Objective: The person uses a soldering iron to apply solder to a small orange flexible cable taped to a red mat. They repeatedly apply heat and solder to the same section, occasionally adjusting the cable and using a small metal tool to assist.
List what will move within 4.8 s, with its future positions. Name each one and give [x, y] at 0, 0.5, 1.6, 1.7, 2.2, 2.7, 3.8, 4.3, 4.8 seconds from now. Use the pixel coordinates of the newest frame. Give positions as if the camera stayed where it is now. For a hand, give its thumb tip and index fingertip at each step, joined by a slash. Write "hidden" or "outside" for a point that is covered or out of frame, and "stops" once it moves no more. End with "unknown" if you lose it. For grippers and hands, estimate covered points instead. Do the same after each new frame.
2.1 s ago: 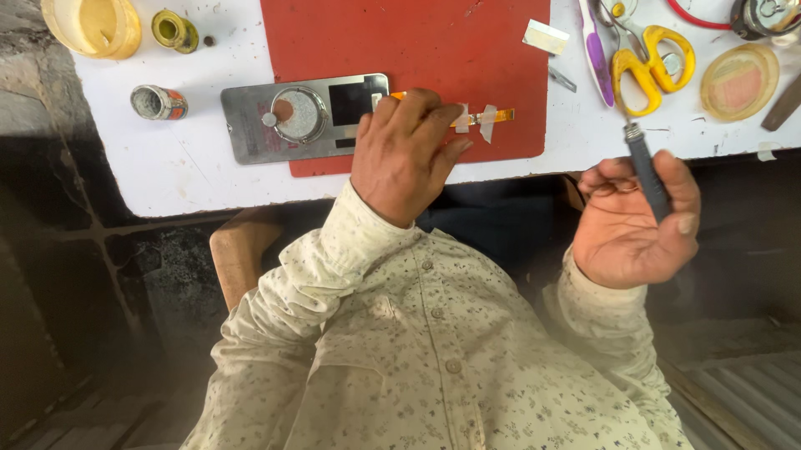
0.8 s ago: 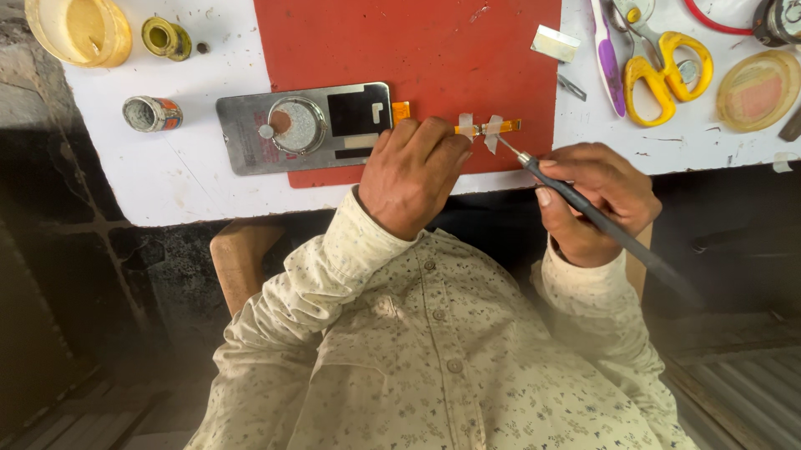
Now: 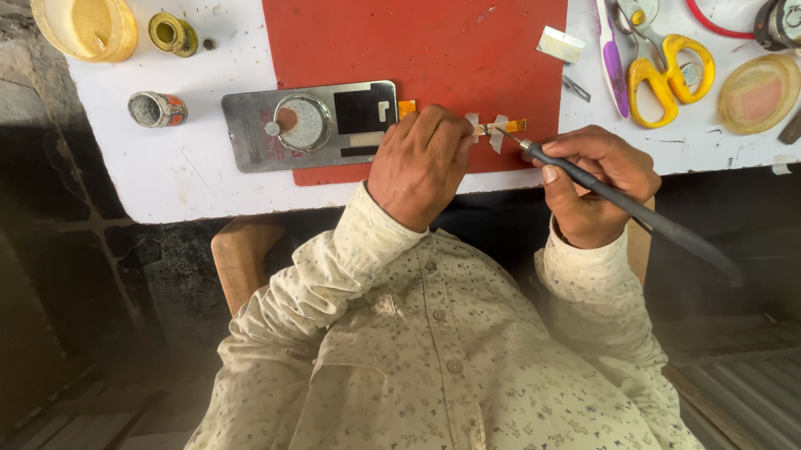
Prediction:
soldering iron with dark grey handle: [608, 194] [577, 210] [573, 216] [574, 216] [574, 216] [574, 216] [577, 211] [589, 207] [589, 209]
right hand: [542, 156]/[554, 144] [524, 169]/[537, 155] [514, 168]/[530, 156] [511, 167]/[530, 158] [512, 169]/[528, 157] [514, 166]/[529, 157] [524, 166]/[536, 154] [540, 167]/[552, 154] [535, 168]/[551, 155]

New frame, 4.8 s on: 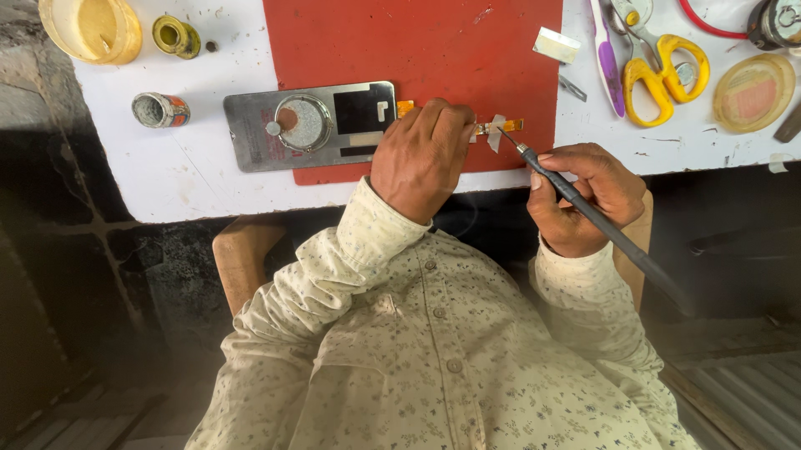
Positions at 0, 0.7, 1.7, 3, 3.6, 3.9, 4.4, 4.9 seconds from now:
soldering iron with dark grey handle: [587, 209] [588, 198] [590, 204] [533, 171] [524, 190] [515, 197] [557, 213] [435, 175]
left hand: [472, 127]/[464, 123] [467, 141]/[462, 134] [467, 149]/[464, 105] [474, 127]/[467, 85] [470, 128]/[478, 79] [464, 127]/[473, 81] [464, 133]/[472, 88] [445, 172]/[454, 179]
right hand: [533, 169]/[550, 156] [542, 163]/[558, 150] [558, 173]/[584, 151] [499, 129]/[512, 116] [512, 149]/[506, 141] [509, 169]/[499, 155] [532, 182]/[540, 165] [439, 198]/[505, 162]

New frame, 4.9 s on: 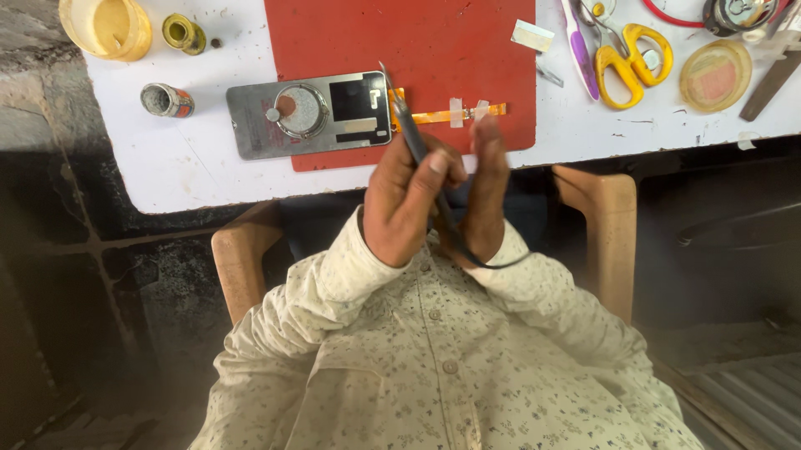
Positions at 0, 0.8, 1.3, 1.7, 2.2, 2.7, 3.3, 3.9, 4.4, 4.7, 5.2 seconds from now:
soldering iron with dark grey handle: [425, 165] [431, 127] [435, 131] [440, 132] [437, 137] [438, 142] [439, 139] [440, 136] [443, 142] [444, 128] [444, 127]
flat metal razor blade: [532, 35] [532, 36] [531, 39] [511, 117] [506, 120] [484, 120] [477, 123] stops
left hand: [435, 158]/[444, 167] [460, 122]/[442, 99] [453, 115]/[445, 116] [458, 119]/[451, 109] [463, 120]/[451, 120] [455, 126]/[444, 126] [454, 123]/[444, 122] [455, 120]/[444, 122] [459, 128]/[450, 123] [459, 115]/[448, 114] [461, 113]/[449, 117]
right hand: [431, 192]/[490, 148] [549, 66]/[555, 45] [534, 52]/[552, 52] [514, 130]/[520, 113] [508, 129]/[513, 113] [491, 129]/[494, 119] [483, 136]/[485, 122] [479, 131]/[481, 124] stops

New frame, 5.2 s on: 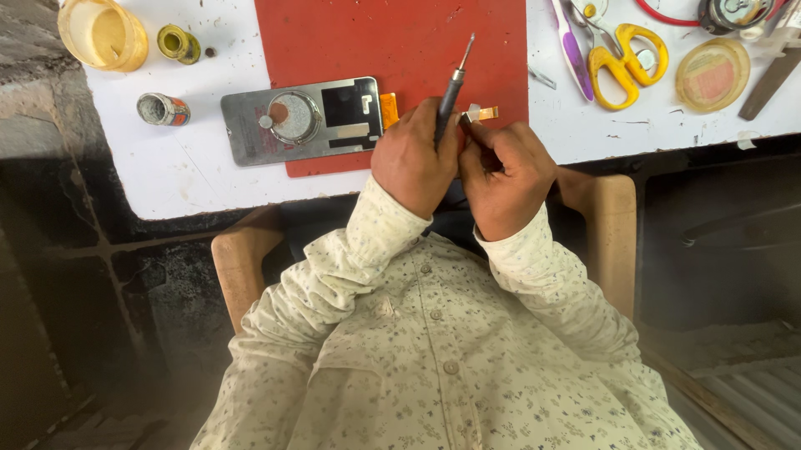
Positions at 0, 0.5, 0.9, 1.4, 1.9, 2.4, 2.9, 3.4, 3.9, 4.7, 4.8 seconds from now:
soldering iron with dark grey handle: [441, 130] [415, 135] [415, 127] [448, 141] [451, 187] [644, 183] [516, 119] [519, 112] [592, 109] [588, 115] [589, 116]
flat metal razor blade: [468, 125] [584, 59] [561, 77] stops
short thin wire: hidden hidden hidden [519, 116] [479, 114] [442, 112] [472, 137] [477, 140] hidden hidden hidden
left hand: [457, 115]/[445, 120] [449, 113]/[445, 111] [453, 104]/[449, 96] [500, 120]/[506, 116] [425, 97]/[435, 90] [423, 122]/[421, 120] [463, 142]/[464, 134] [462, 141]/[460, 135] outside/[358, 4] outside/[364, 9] outside/[365, 10]
right hand: [474, 135]/[476, 130] [587, 77]/[599, 64] [507, 176]/[518, 183] [436, 256]/[461, 151] [489, 280]/[491, 245] [671, 217]/[699, 212] [465, 145]/[499, 139] [481, 142]/[508, 137] [545, 124]/[577, 128] [542, 134]/[573, 136] [542, 134]/[572, 136]

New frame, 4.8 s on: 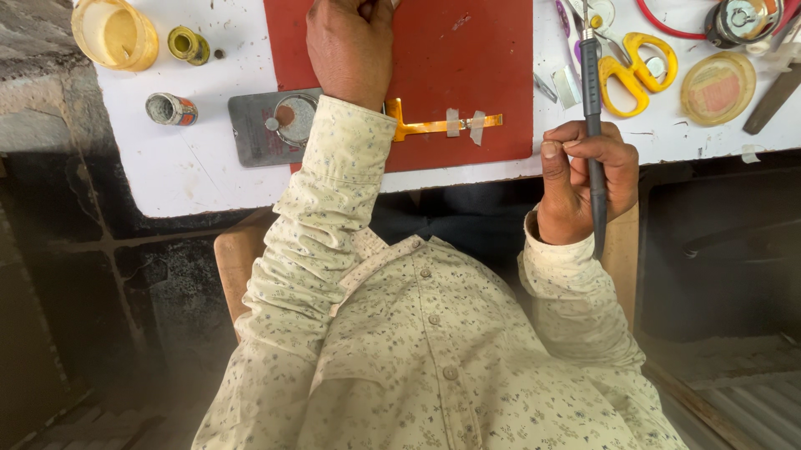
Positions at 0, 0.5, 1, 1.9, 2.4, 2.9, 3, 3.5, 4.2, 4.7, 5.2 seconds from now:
soldering iron with dark grey handle: [593, 125] [576, 122] [529, 105] [594, 108] [601, 111] [553, 102] [548, 108] [548, 103] [527, 116] [588, 137] [582, 175]
short thin wire: hidden hidden hidden hidden [428, 29] [494, 121] [493, 122] [488, 120] [476, 129] hidden hidden
left hand: outside/[373, 15] outside/[373, 19] outside/[373, 13] outside/[370, 9] [406, 44]/[412, 38] [475, 130]/[482, 118] [473, 132]/[482, 119] [462, 126]/[472, 114] [461, 142]/[462, 111] [452, 128]/[447, 122] [450, 133]/[446, 131]
right hand: [546, 143]/[576, 145] [532, 139]/[558, 135] [514, 103]/[519, 73] [636, 108]/[594, 95] [645, 125]/[608, 89] [498, 133]/[542, 116] [495, 133]/[536, 122] [501, 121]/[536, 119] [486, 128]/[515, 122] [581, 157]/[580, 121] [586, 189]/[588, 149]

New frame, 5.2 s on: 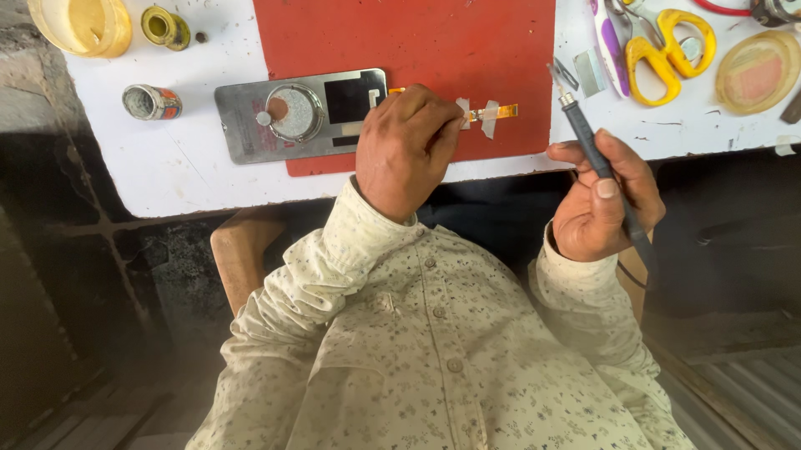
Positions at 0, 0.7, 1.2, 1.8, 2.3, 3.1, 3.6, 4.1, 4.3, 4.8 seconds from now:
soldering iron with dark grey handle: [599, 165] [583, 187] [589, 188] [592, 188] [596, 183] stops
right hand: [604, 180]/[608, 137] [545, 166]/[568, 151] [543, 162]/[564, 151] [539, 160]/[560, 145] [541, 154]/[552, 140] stops

